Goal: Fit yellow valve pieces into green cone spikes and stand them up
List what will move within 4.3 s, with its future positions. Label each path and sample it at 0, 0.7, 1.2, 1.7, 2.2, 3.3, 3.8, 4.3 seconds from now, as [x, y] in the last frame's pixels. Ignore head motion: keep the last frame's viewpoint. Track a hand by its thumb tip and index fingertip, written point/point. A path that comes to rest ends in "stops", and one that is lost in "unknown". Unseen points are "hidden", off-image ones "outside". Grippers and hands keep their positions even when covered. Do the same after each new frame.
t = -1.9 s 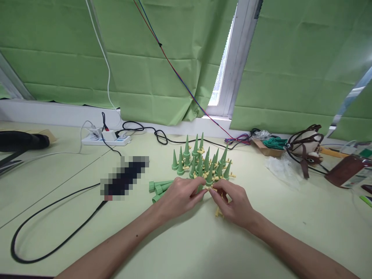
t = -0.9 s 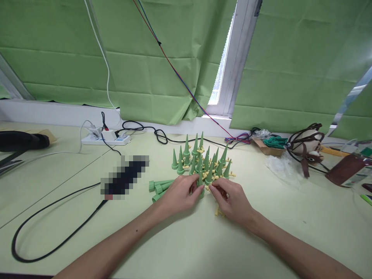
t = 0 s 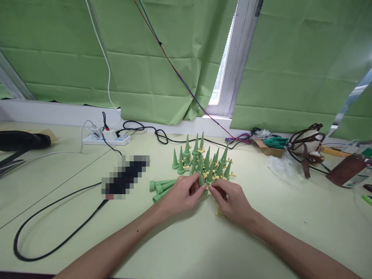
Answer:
green cone spike: [202, 183] [204, 185] [207, 185] [209, 187] [211, 193] [209, 187] [211, 186] [209, 189]
yellow valve piece: [208, 187] [210, 187] [213, 183] [214, 183] [215, 184] [216, 182] [218, 184] [215, 186]
left hand: [206, 186]/[200, 192] [206, 189]/[208, 187] [203, 190]/[211, 184] [205, 180]/[197, 195] [209, 184]/[196, 195] [204, 192]/[201, 192] [203, 190]/[199, 198] [205, 180]/[199, 202]
right hand: [212, 188]/[212, 194] [212, 184]/[213, 193] [213, 181]/[216, 192] [217, 181]/[216, 188] [219, 182]/[218, 190] stops

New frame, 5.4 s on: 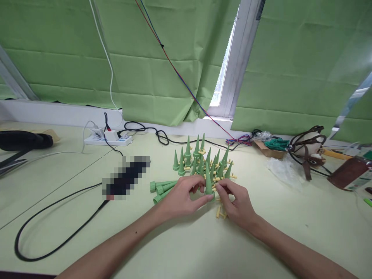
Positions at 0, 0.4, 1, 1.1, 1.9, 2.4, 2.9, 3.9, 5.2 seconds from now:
green cone spike: [209, 185] [209, 185] [207, 184] [207, 183] [208, 188] [211, 187] [209, 195] [209, 189] [211, 190]
left hand: [212, 196]/[202, 195] [211, 196]/[203, 193] [209, 190]/[203, 192] [208, 189]/[204, 191] [204, 189]/[211, 186] [205, 181]/[202, 189] [210, 186]/[201, 193] [211, 191]/[208, 185] [204, 190]/[210, 187]
right hand: [219, 186]/[218, 194] [218, 186]/[218, 195] [215, 188]/[215, 191] [215, 188]/[215, 191] [214, 187]/[219, 199] [218, 183]/[221, 193] [217, 185]/[220, 196] [218, 185]/[222, 199] [220, 184]/[225, 201]

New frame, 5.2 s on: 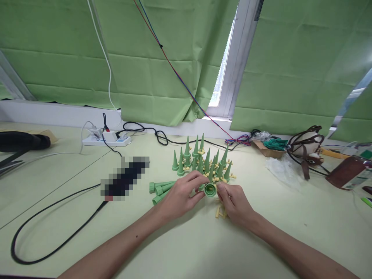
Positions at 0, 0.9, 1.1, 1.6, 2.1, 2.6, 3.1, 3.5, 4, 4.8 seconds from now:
left hand: [203, 190]/[209, 188] [210, 193]/[207, 190] [209, 192]/[209, 188] [204, 188]/[211, 187] [208, 183]/[204, 192] [211, 191]/[202, 195] [206, 192]/[207, 192] [201, 188]/[204, 189] [209, 186]/[203, 194] [209, 193]/[203, 195]
right hand: [219, 185]/[225, 201] [218, 185]/[220, 196] [218, 186]/[221, 198] [217, 186]/[223, 200] [218, 184]/[221, 195] [219, 185]/[223, 198] [218, 186]/[228, 200] [218, 186]/[222, 199] [217, 187]/[219, 198] [216, 188]/[224, 200]

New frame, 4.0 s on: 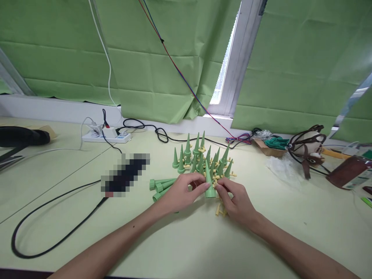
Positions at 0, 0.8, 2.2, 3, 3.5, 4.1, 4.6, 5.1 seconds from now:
yellow valve piece: [215, 186] [214, 186] [213, 188] [211, 189] [211, 192] [209, 196] stops
left hand: [210, 183]/[204, 192] [210, 190]/[204, 192] [206, 186]/[203, 194] [206, 187]/[200, 197] [207, 186]/[200, 196] [209, 185]/[201, 201] [208, 186]/[200, 200] [208, 184]/[202, 193]
right hand: [218, 185]/[220, 196] [217, 186]/[225, 198] [213, 187]/[221, 199] [213, 192]/[223, 202] [211, 194]/[222, 202] [206, 198]/[217, 205] [205, 199]/[215, 206] [205, 199]/[217, 208]

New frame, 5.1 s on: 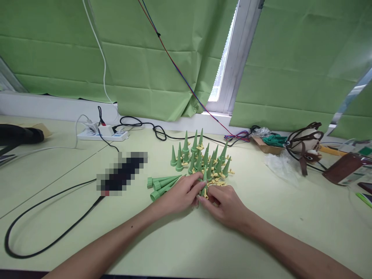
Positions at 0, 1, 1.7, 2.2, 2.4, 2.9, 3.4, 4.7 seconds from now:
green cone spike: [204, 184] [197, 189] [195, 188] [192, 193] [191, 196] [191, 196] [192, 196] hidden
yellow valve piece: [205, 195] [203, 196] [202, 188] [198, 193] [198, 196] [198, 196] [199, 196] hidden
left hand: [206, 181]/[199, 191] [201, 185]/[200, 174] [196, 179]/[195, 176] [192, 185]/[192, 189] [193, 185]/[192, 192] [196, 181]/[193, 190] [200, 181]/[196, 189] [208, 195]/[205, 199]
right hand: [203, 197]/[215, 206] [215, 181]/[225, 197] [216, 178]/[223, 193] [211, 185]/[208, 187] [211, 187]/[206, 186] [209, 187]/[205, 187] [210, 188]/[206, 190] [213, 184]/[205, 183]

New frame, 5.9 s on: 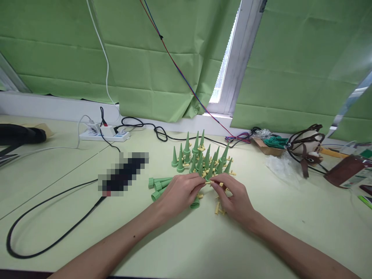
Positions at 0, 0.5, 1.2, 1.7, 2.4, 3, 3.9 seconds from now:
green cone spike: [194, 199] [194, 197] [196, 194] [194, 191] [198, 187] [201, 187] [198, 180]
yellow valve piece: [201, 196] [201, 196] hidden hidden [204, 190] [208, 191] [208, 184]
left hand: [202, 184]/[205, 189] [202, 188]/[195, 194] [205, 193]/[191, 199] [199, 189]/[193, 190] [201, 184]/[203, 185] [206, 193]/[208, 181] [207, 182]/[205, 184]

